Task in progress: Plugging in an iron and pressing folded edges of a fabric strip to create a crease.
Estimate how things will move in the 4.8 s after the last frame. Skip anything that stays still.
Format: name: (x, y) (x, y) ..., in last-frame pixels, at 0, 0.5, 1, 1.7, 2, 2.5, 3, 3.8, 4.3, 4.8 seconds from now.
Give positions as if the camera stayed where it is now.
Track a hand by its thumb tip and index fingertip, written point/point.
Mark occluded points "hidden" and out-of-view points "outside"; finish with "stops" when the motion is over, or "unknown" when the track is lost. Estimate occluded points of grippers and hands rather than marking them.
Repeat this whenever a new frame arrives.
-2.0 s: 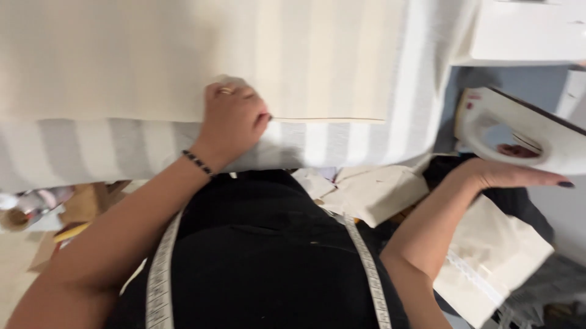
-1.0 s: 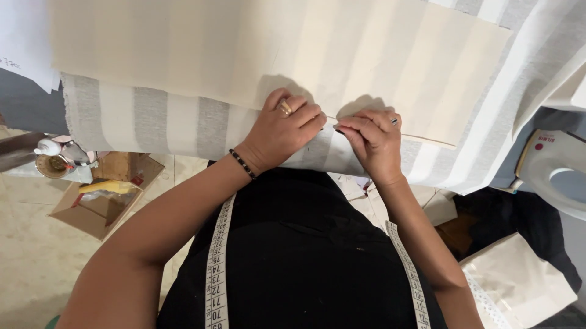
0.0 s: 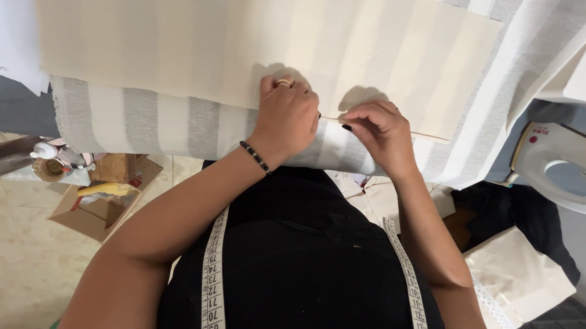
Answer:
white clothes iron: (552, 162) (552, 162) (552, 162) (552, 162) (552, 162) (552, 162) (552, 162) (552, 162) (576, 183) (383, 146)
cream fabric strip: (273, 52) (279, 50) (275, 52) (272, 55) (272, 55) (274, 51) (277, 48) (266, 40) (261, 45) (249, 47)
left hand: (313, 115)/(305, 113) (310, 119)/(303, 123) (306, 108)/(305, 113) (308, 107)/(306, 114) (310, 107)/(308, 116) (312, 111)/(304, 106) (310, 111)/(300, 112) (304, 105)/(295, 118) stops
right hand: (343, 125)/(341, 117) (329, 126)/(332, 119) (330, 118)/(329, 116) (323, 122)/(328, 119) (322, 125)/(328, 122) (332, 117)/(341, 118) (329, 116)/(337, 116) outside outside (378, 162)/(382, 129)

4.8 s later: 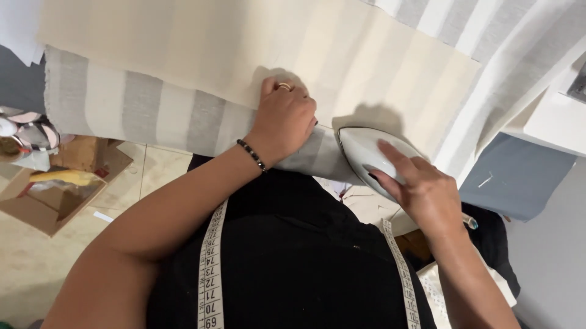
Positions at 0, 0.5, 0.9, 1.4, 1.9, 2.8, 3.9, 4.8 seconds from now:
white clothes iron: (380, 160) (369, 150) (366, 148) (531, 228) (527, 193) (517, 184) stops
cream fabric strip: (266, 50) (267, 51) (269, 51) (301, 51) (283, 41) (285, 40) (284, 49) (287, 48)
left hand: (313, 113)/(300, 121) (312, 118)/(305, 116) (312, 118)/(304, 114) (311, 114)/(302, 124) (312, 114)/(304, 120) (298, 106)/(295, 110) (296, 112)/(287, 107) (295, 107)/(287, 113)
right hand: (374, 174)/(383, 144) (362, 163)/(363, 138) (363, 164)/(365, 137) outside/(554, 241) (561, 245)/(542, 225) (318, 120)/(317, 115) (318, 122)/(324, 121) (450, 172)/(452, 174)

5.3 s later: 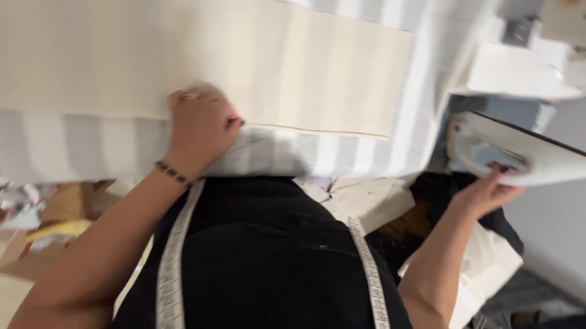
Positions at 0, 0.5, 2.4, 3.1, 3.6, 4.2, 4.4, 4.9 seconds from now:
white clothes iron: (513, 151) (313, 150) (490, 141) (448, 133) stops
cream fabric strip: (206, 59) (189, 57) (207, 62) (199, 42) (194, 50) (194, 54) (195, 56) (203, 56)
left hand: (236, 120)/(232, 126) (238, 120)/(231, 119) (230, 120)/(225, 121) (208, 122)/(214, 118) (210, 107)/(207, 114) (215, 111)/(207, 120) (214, 107)/(207, 116) (224, 116)/(208, 110)
right hand: (510, 170)/(519, 171) (329, 164)/(329, 138) (530, 186)/(531, 182) (245, 128)/(239, 127) (230, 119)/(230, 114) (229, 122)/(232, 119) (232, 120)/(237, 119) (241, 120)/(244, 118)

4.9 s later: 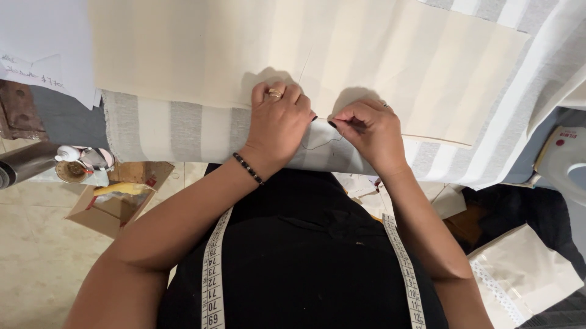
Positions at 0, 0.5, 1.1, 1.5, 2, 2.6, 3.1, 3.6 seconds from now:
white clothes iron: (563, 164) (563, 164) outside (582, 209) (377, 153) (362, 140) (354, 137) (352, 135)
cream fabric strip: (304, 53) (307, 56) (330, 55) (291, 55) (287, 51) (277, 52) (275, 53) (281, 49)
left hand: (312, 115)/(299, 108) (310, 115)/(299, 110) (307, 114)/(295, 123) (304, 112)/(291, 121) (309, 112)/(297, 109) (284, 108)/(278, 120) (285, 103)/(282, 118) (292, 105)/(279, 113)
right hand: (332, 121)/(337, 121) (350, 123)/(355, 119) outside outside (381, 165)/(377, 142) (364, 157)/(357, 131) (359, 154)/(352, 128) (357, 153)/(349, 127)

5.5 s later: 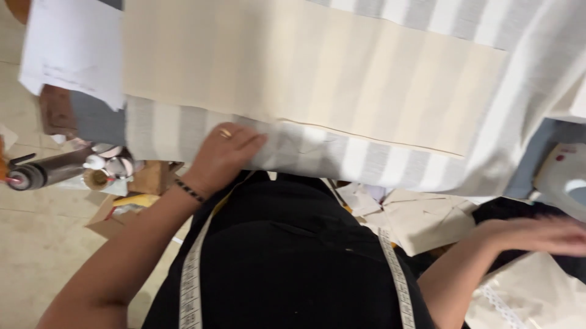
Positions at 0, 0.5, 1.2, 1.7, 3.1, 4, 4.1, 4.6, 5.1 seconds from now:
white clothes iron: (563, 178) (563, 178) (563, 178) (563, 178) (563, 178) (521, 194) (414, 177) (317, 142) (307, 135)
cream fabric strip: (307, 66) (292, 60) (291, 67) (295, 68) (297, 66) (282, 67) (276, 66) (278, 60) (279, 58)
left hand: (250, 139)/(265, 135) (252, 112)/(252, 115) (265, 108)/(253, 114) (262, 113)/(254, 114) (267, 111)/(256, 112) (251, 112)/(243, 125) (249, 109)/(239, 125) (261, 111)/(257, 110) (258, 113)/(253, 110)
right hand: (570, 225)/(567, 222) (283, 127)/(276, 124) (278, 121)/(279, 120) (286, 121)/(291, 120) (360, 135)/(368, 133) (544, 211)/(554, 209) (439, 190)/(461, 165) (314, 149)/(311, 129) (304, 142)/(297, 121)

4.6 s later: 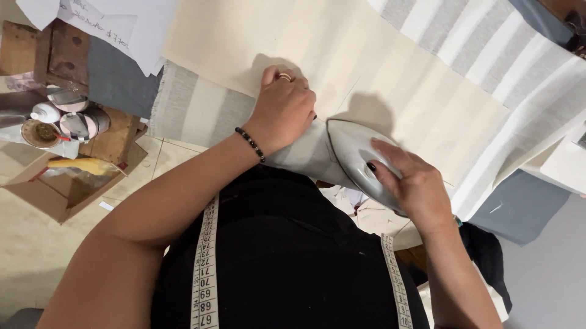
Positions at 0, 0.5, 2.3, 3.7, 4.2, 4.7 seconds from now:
white clothes iron: (366, 157) (359, 149) (506, 213) stops
cream fabric strip: (334, 64) (336, 63) (383, 82) (357, 67) (357, 71) (357, 73)
left hand: (308, 112)/(302, 109) (306, 113)/(300, 108) (282, 126)/(287, 125) (304, 95)/(294, 105) (309, 99)/(296, 100) (297, 104)/(289, 98)
right hand: (371, 166)/(372, 147) (366, 159)/(363, 137) (532, 242)/(520, 237) (322, 118)/(324, 111) (312, 118)/(314, 116) (315, 117)/(323, 116)

